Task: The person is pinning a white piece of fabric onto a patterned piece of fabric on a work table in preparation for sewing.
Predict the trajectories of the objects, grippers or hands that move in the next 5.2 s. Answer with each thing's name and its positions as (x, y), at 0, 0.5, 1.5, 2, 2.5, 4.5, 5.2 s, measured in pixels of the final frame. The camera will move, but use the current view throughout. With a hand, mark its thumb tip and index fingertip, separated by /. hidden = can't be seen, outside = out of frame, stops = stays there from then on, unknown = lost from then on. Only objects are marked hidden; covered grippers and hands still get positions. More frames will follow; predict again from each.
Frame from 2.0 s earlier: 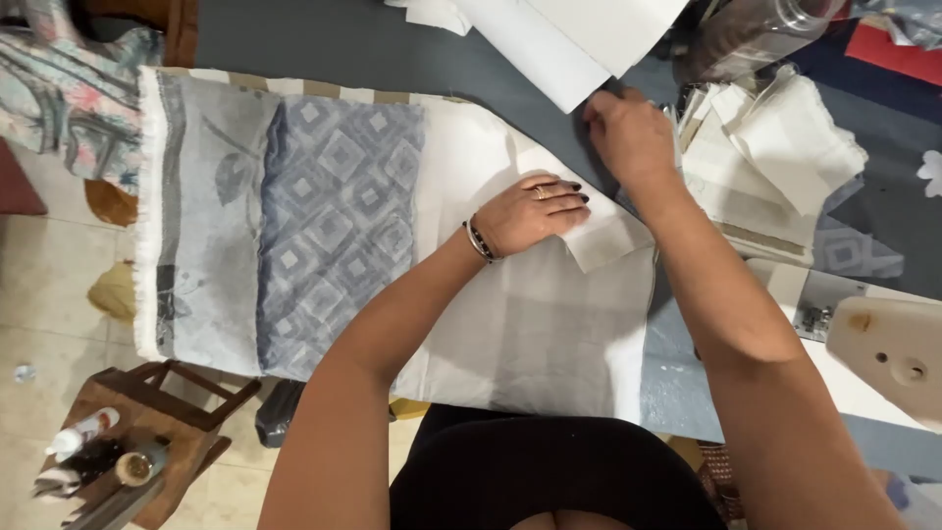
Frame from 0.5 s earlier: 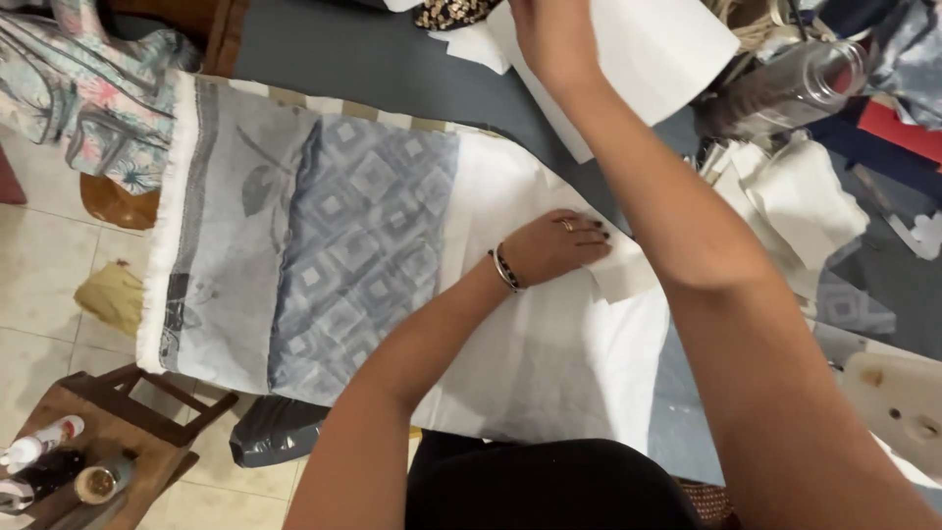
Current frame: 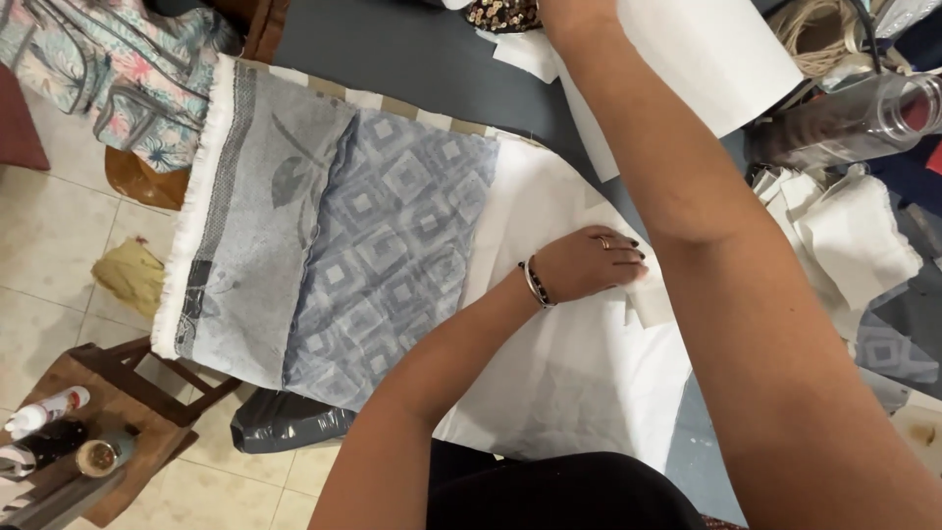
white and blue patterned fabric panel: (471, 294) (486, 283) (534, 306) (537, 304) (537, 300) (484, 280) (480, 280)
left hand: (628, 275)/(636, 269) (668, 233)/(657, 237) (697, 228)/(698, 227) (696, 230)/(687, 224) (713, 216)/(708, 215) (558, 173)/(564, 156) (513, 170)/(513, 137)

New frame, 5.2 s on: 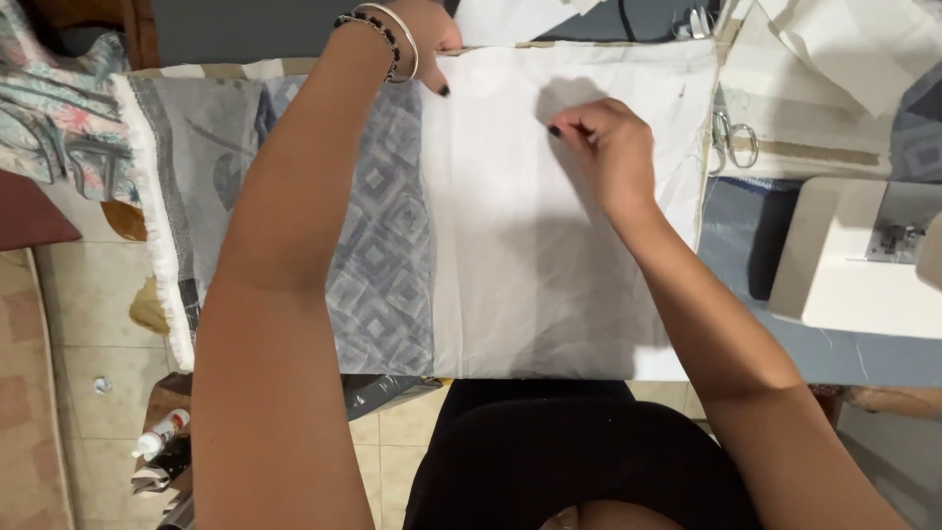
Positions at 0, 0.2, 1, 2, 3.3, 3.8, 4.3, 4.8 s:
white and blue patterned fabric panel: (449, 221) (453, 222) (457, 225) (464, 230) (472, 204) (445, 217) (439, 218) (435, 229)
yellow-headed sewing pin: (552, 127) (523, 103) (525, 108) (525, 108) (522, 89) stops
left hand: (446, 92)/(427, 55) (509, 88)/(487, 66) (507, 85)/(499, 101) (518, 89)/(493, 95) (693, 189)/(724, 134) (536, 230)/(542, 175) (425, 247)/(391, 195) (428, 245)/(389, 193)
right hand: (562, 126)/(557, 121) (526, 105)/(530, 113) (529, 107)/(543, 109) (533, 98)/(532, 110) (703, 205)/(730, 192) (639, 131)/(645, 114) outside/(314, 2) (308, 10)/(327, 35)

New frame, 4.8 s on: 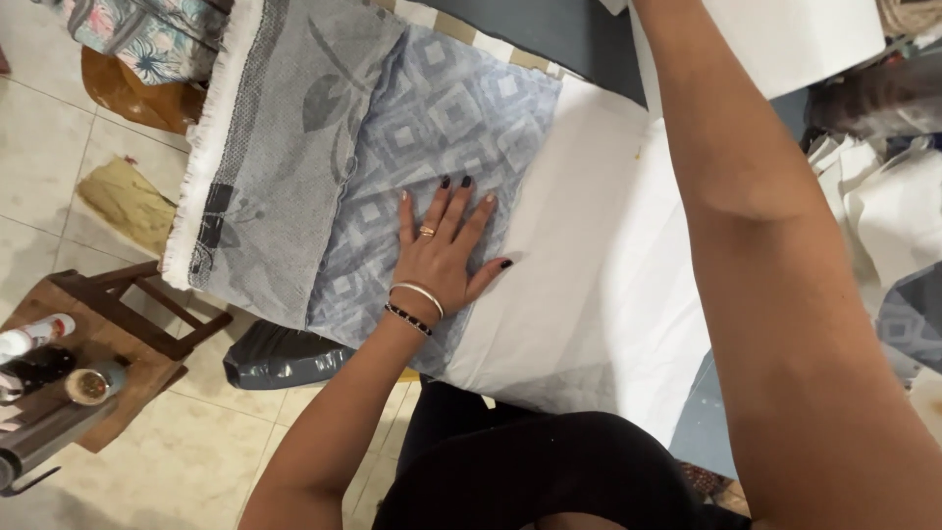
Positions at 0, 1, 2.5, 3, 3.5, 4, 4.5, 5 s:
white and blue patterned fabric panel: (523, 250) (527, 280) (527, 229) (524, 242) (521, 257) (511, 226) (518, 240) (517, 241)
large white sheet offcut: (787, 41) (787, 41) (787, 41) (787, 41) (787, 41) (787, 41) (787, 41) (913, 43)
blue-headed sewing pin: hidden (685, 436) (709, 287) (720, 279) stops
left hand: (507, 262)/(492, 198) (683, 295)/(731, 310) (714, 256)/(712, 253) unknown
right hand: (537, 6)/(537, 36) (693, 453)/(698, 444) (725, 298)/(726, 302) (718, 330)/(727, 322) (708, 423)/(731, 416) (693, 428)/(705, 422) (679, 217)/(666, 200) (677, 72)/(687, 30)

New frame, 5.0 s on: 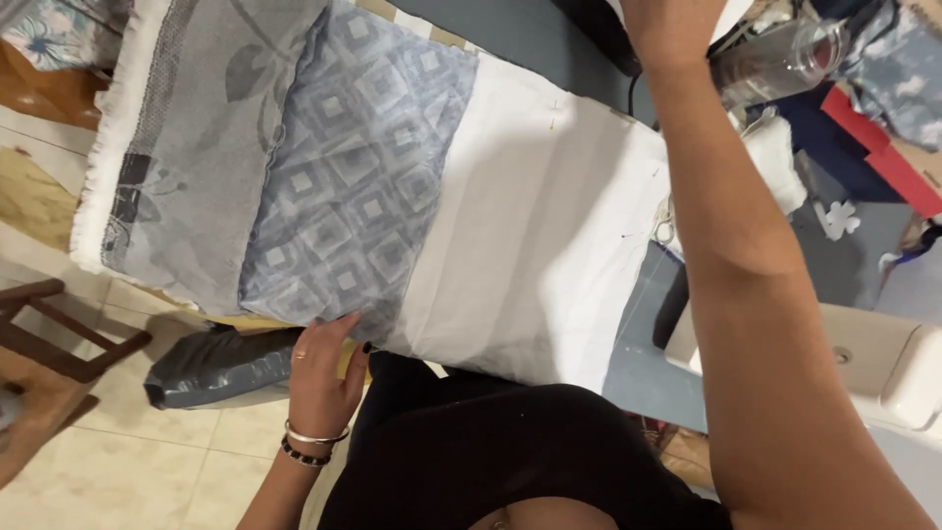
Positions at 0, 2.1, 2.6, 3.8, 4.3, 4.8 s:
white and blue patterned fabric panel: (449, 221) (449, 221) (449, 221) (449, 221) (490, 304) (464, 301)
large white sheet offcut: (729, 18) outside outside hidden hidden hidden
left hand: (360, 346)/(360, 318) (311, 383)/(302, 359) (329, 351)/(331, 328) (535, 369)/(542, 358) (418, 353)/(393, 336) (416, 345)/(406, 358)

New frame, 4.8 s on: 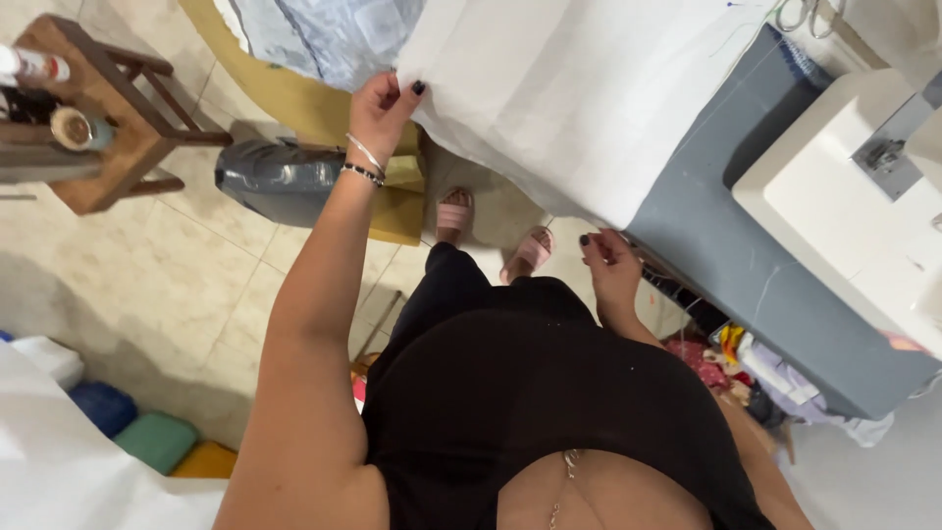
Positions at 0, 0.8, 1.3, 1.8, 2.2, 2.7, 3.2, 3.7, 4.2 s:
white and blue patterned fabric panel: (493, 74) (473, 44) (475, 56) (485, 38) outside (503, 19) (506, 80) (600, 167) (606, 159)
left hand: (420, 85)/(408, 102) (387, 55)/(380, 51) (401, 65)/(389, 63) (402, 49)/(381, 45) (599, 90)/(626, 19) (684, 180)/(709, 107) (638, 207)/(657, 151) (621, 233)/(628, 239) (558, 214)/(554, 211)
right hand: (584, 240)/(597, 228) (571, 240)/(570, 249) (575, 250)/(581, 253) (597, 259)/(604, 254) (710, 68)/(713, 51) (723, 92)/(745, 68) (660, 151)/(665, 148) (647, 180)/(650, 189) (655, 210)/(662, 203)

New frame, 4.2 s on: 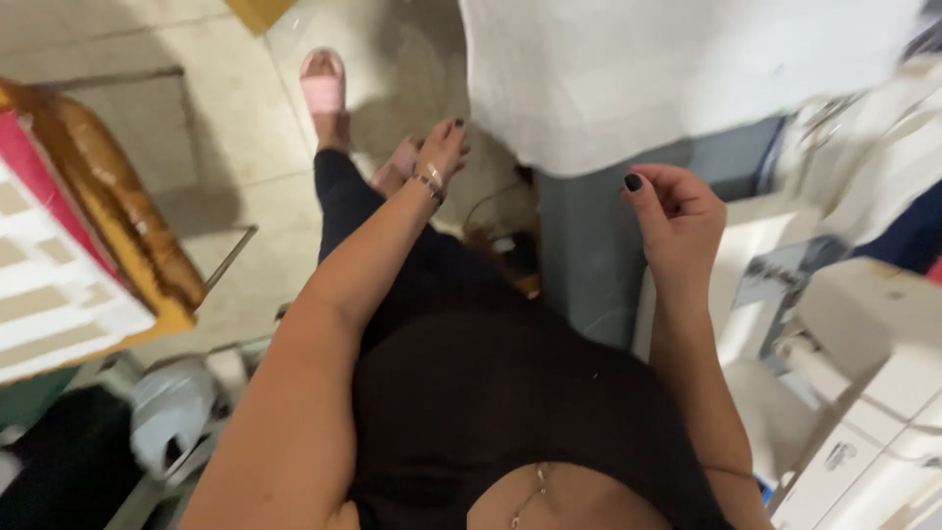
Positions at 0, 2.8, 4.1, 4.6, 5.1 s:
white and blue patterned fabric panel: (633, 74) (535, 24) (616, 51) (580, 62) (573, 67)
left hand: (464, 122)/(459, 118) (464, 99)/(482, 112) (555, 143)/(549, 116) (565, 143)/(546, 117) (576, 158)/(557, 140)
right hand: (626, 173)/(632, 173) outside (629, 122)/(620, 115) (602, 153)/(602, 149) (593, 149)/(597, 148)

